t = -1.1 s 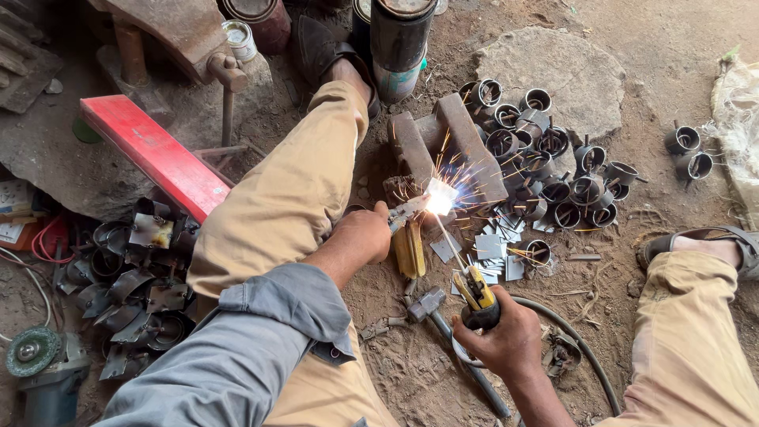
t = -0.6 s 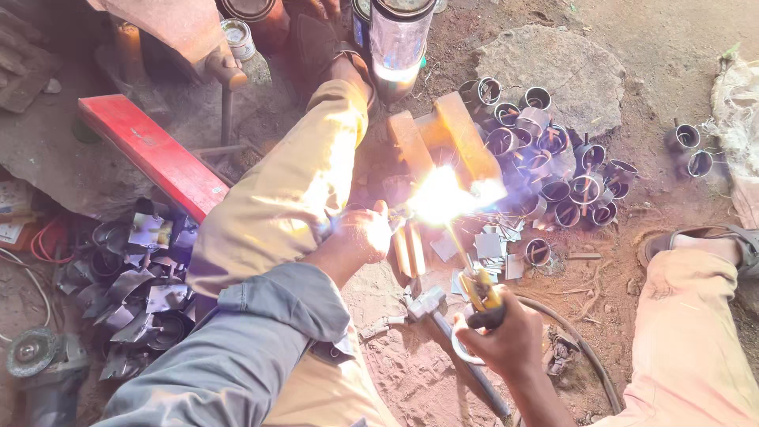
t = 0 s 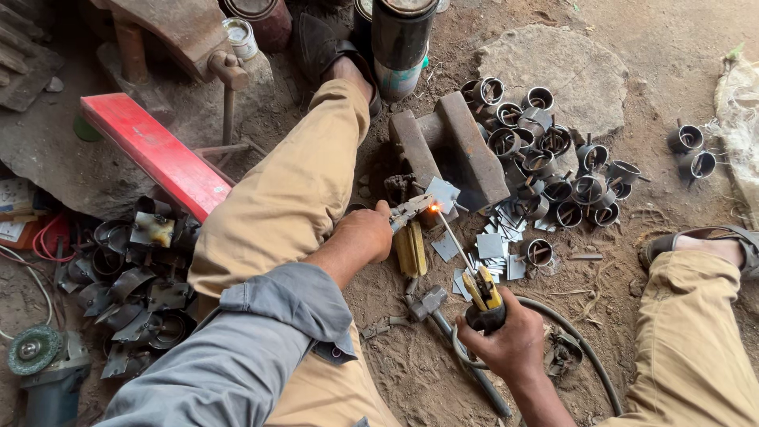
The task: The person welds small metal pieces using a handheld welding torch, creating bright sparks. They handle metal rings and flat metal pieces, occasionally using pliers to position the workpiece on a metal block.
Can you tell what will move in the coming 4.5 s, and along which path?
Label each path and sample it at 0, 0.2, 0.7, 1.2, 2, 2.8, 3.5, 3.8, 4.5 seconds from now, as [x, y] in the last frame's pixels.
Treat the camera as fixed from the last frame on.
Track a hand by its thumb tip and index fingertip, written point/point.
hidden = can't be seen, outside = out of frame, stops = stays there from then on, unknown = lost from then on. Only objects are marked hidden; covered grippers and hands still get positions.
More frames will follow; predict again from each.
yellow and black electrode holder with rod: [484, 299] [481, 298] [481, 299] [479, 297] [491, 299] [478, 297] [531, 284] [522, 261] [485, 249]
left hand: [373, 244]/[373, 211] [373, 243]/[373, 212] [376, 242]/[374, 215] [374, 247]/[374, 216] [373, 245]/[374, 214] [374, 251]/[375, 214] [382, 240]/[376, 220] [395, 257]/[386, 226] [397, 255]/[385, 229]
right hand: [462, 317]/[481, 311] [461, 315]/[479, 311] [460, 316]/[480, 307] [457, 317]/[475, 310] [464, 312]/[485, 308] [459, 322]/[475, 310] [487, 298]/[510, 292] [478, 285]/[506, 274] [453, 277]/[474, 267]

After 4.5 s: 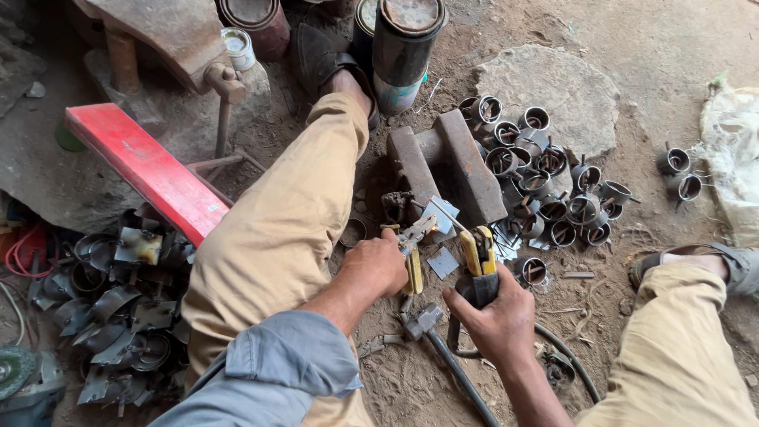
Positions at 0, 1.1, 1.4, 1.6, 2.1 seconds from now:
left hand: [391, 269]/[380, 242] [399, 269]/[386, 225] stops

